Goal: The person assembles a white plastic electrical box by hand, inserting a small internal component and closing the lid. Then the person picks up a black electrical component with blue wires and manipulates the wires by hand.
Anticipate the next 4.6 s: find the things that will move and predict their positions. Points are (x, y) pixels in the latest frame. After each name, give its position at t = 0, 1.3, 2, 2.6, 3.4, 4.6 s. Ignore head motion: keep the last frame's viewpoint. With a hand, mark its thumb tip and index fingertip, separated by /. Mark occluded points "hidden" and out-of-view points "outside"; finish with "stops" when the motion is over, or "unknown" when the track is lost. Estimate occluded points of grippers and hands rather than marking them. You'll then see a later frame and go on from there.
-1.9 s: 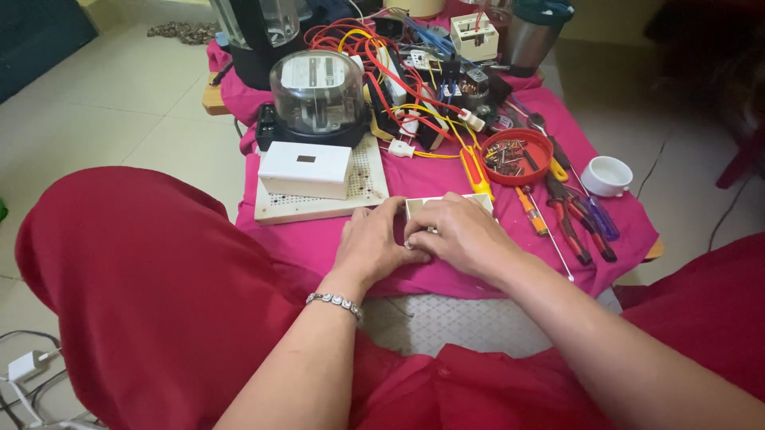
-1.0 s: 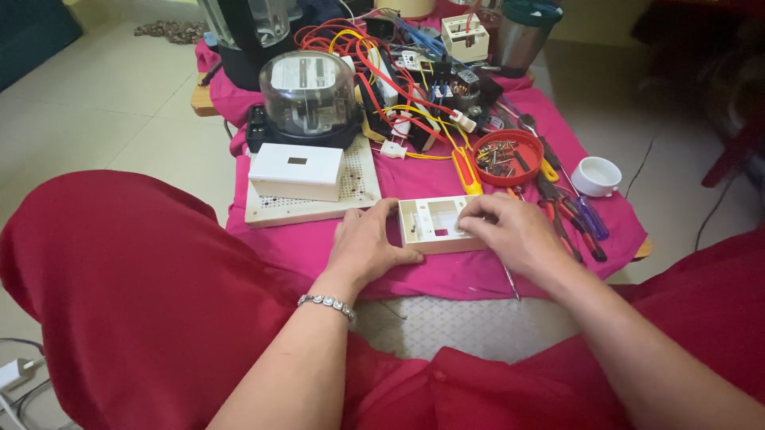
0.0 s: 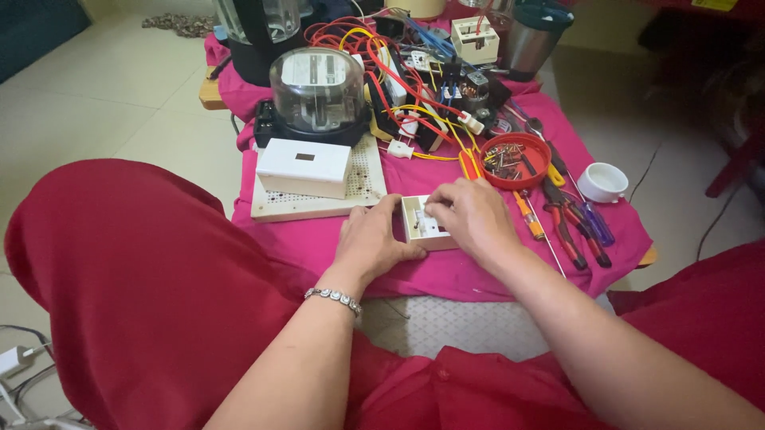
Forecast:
white plastic electrical box: (433, 221) (432, 222) (445, 220) (444, 220) (444, 218) (454, 214)
small whitish wad: (427, 215) (426, 221) (465, 231) hidden hidden (494, 223)
left hand: (425, 256)/(397, 205) (425, 251)/(399, 202) (425, 252)/(407, 196) (426, 252)/(408, 196) (429, 249)/(410, 197) (462, 241)/(431, 187)
right hand: (430, 209)/(433, 208) (432, 216)/(434, 215) (471, 233)/(471, 231) (467, 198)/(470, 197) (462, 188)/(466, 186) (500, 218)/(498, 211)

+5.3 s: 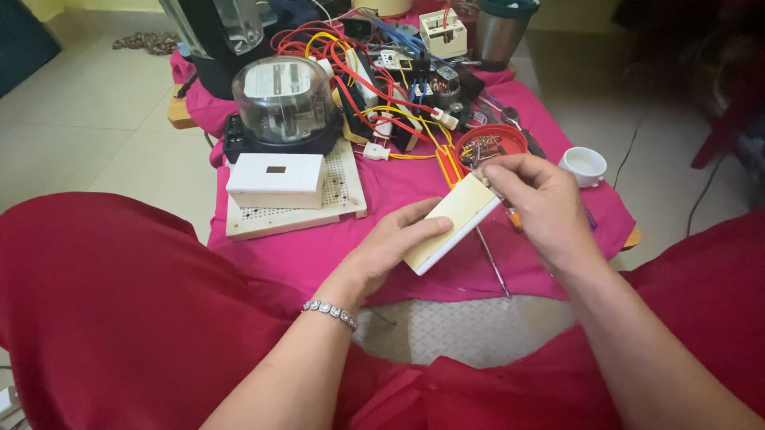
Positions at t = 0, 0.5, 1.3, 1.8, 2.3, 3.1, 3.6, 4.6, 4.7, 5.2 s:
white plastic electrical box: (452, 223) (442, 219) (442, 224) (437, 219) (424, 231) (435, 227) (420, 218) stops
small whitish wad: (480, 174) (469, 172) (473, 175) (469, 175) (446, 182) (481, 169) (446, 184) (459, 180) (449, 185) (446, 187)
left hand: (456, 223)/(440, 203) (438, 214)/(431, 200) (440, 217)/(434, 202) (435, 213)/(427, 198) (434, 203)/(434, 211) (430, 201)/(435, 216) (437, 215)/(425, 184) stops
right hand: (485, 172)/(483, 164) (475, 172)/(474, 164) (480, 174)/(477, 168) (479, 177)/(474, 171) (450, 184)/(448, 177) (486, 166)/(481, 160) (449, 186)/(449, 180) (458, 183)/(458, 180) (452, 187)/(453, 186) (449, 188)/(449, 184)

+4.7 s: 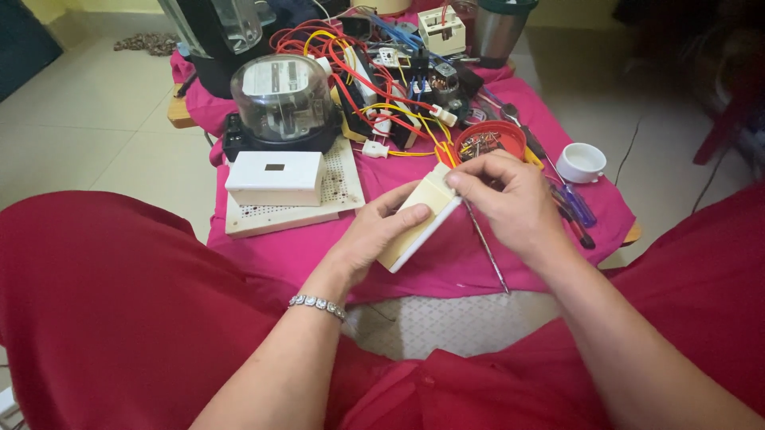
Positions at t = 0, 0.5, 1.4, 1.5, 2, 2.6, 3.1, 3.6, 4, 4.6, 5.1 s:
white plastic electrical box: (421, 219) (421, 218) (417, 212) (421, 213) (420, 214) (428, 211) (436, 223) (438, 231) (438, 228) (435, 228) (432, 233)
small whitish wad: (448, 180) (445, 183) (447, 181) (456, 178) (455, 177) (456, 159) (424, 179) (432, 173) (431, 171) (427, 182) (428, 192)
left hand: (431, 212)/(421, 185) (435, 213)/(424, 184) (427, 203)/(415, 177) (430, 206)/(419, 178) (426, 202)/(417, 181) (390, 160)/(425, 191) (392, 168)/(439, 196) (406, 179)/(441, 204) (407, 178)/(441, 202) (407, 178)/(438, 199) (409, 178)/(435, 206)
right hand: (451, 183)/(452, 181) (448, 184)/(447, 179) (449, 182)/(447, 178) (457, 178)/(454, 177) (461, 174)/(456, 175) (464, 165)/(460, 151) (428, 183)/(429, 175) (437, 177)/(437, 173) (437, 174)/(436, 170) (433, 182)/(432, 175) (434, 190)/(431, 184)

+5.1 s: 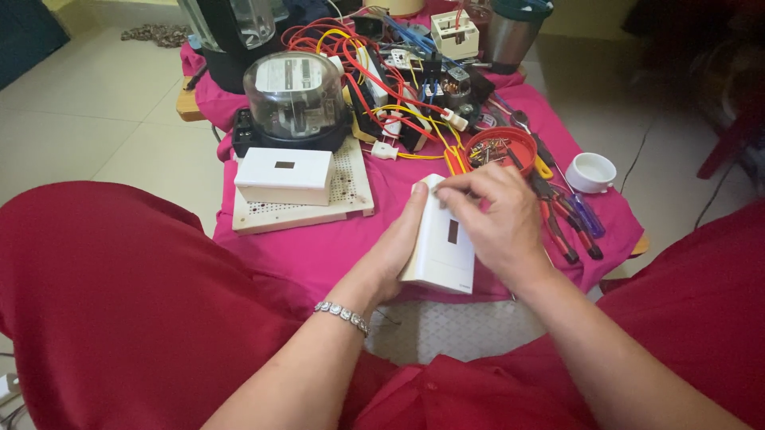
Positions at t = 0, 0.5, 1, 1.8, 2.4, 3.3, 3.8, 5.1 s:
white plastic electrical box: (441, 235) (440, 239) (440, 237) (438, 233) (438, 230) (440, 226) (418, 208) (389, 192)
small whitish wad: (439, 195) (438, 190) (435, 189) (433, 195) (457, 180) (459, 184) (443, 188) (421, 204)
left hand: (420, 180)/(443, 208) (427, 183)/(443, 212) (421, 180)/(443, 208) (417, 176)/(442, 205) (425, 175)/(431, 205) (450, 188)/(431, 205) (404, 165)/(404, 189) (342, 141)/(379, 164)
right hand: (445, 192)/(442, 187) (444, 189)/(442, 183) (440, 189)/(439, 184) (439, 195)/(437, 190) (463, 187)/(462, 181) (461, 192)/(460, 181) (451, 197)/(444, 185) (426, 208)/(422, 201)

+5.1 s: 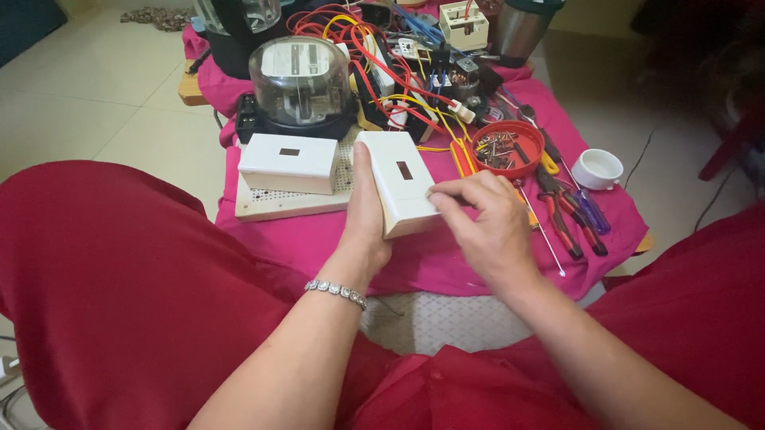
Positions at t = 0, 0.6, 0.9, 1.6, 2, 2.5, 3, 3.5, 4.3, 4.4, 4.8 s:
white plastic electrical box: (398, 182) (386, 174) (389, 176) (392, 177) (389, 177) (393, 178) (426, 176) (405, 143) (308, 119) (303, 125) (283, 111)
small whitish wad: (430, 195) (424, 204) (415, 211) (422, 207) (422, 210) (415, 206) (481, 164) (483, 161) (493, 131) (500, 127) (498, 119)
left hand: (353, 127)/(388, 153) (339, 125)/(365, 149) (348, 128)/(369, 151) (362, 128)/(382, 153) (355, 127)/(378, 154) (356, 133)/(384, 154) (407, 138)/(403, 151) (385, 112)/(384, 127) (335, 177)/(320, 110) (335, 175)/(313, 112) (473, 129)/(469, 96)
right hand: (435, 198)/(431, 191) (427, 201)/(424, 195) (420, 208)/(415, 202) (425, 206)/(423, 201) (426, 208)/(423, 202) (420, 208)/(416, 201) (485, 166)/(483, 162) (489, 165)/(488, 159) (501, 129)/(494, 129) (506, 125)/(498, 124) (505, 118)/(501, 116)

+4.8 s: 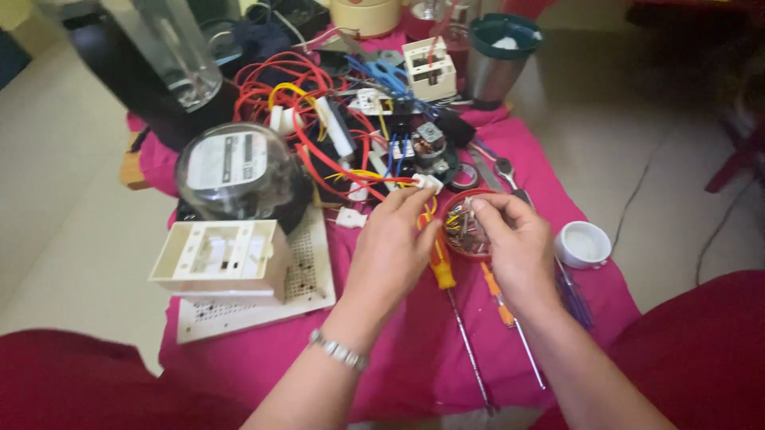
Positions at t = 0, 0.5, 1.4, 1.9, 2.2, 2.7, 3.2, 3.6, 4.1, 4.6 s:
black electrical component with blue wires: (402, 123) (402, 123) (396, 102) (382, 123) (386, 110) (471, 160) (446, 193) (445, 204) stops
small whitish wad: (470, 205) (482, 197) (475, 190) (477, 186) (480, 186) (500, 173) (456, 180) (455, 176) (458, 169) (456, 169)
white plug with red cord: (428, 183) (426, 166) (423, 125) (425, 166) (455, 126) stops
left hand: (439, 229)/(435, 192) (425, 154)/(400, 117) (385, 139)/(380, 130) (364, 166)/(364, 168) (371, 143)/(376, 147) (442, 243)/(454, 222) (421, 181)/(448, 188) (411, 175)/(451, 201) (409, 173)/(451, 205) (402, 173)/(450, 205)
right hand: (477, 207)/(473, 201) (488, 192)/(482, 190) (482, 189)/(477, 186) (485, 186)/(480, 183) (485, 184)/(482, 182) (510, 165)/(494, 162) (459, 182)/(459, 177) (461, 176)/(457, 167) stops

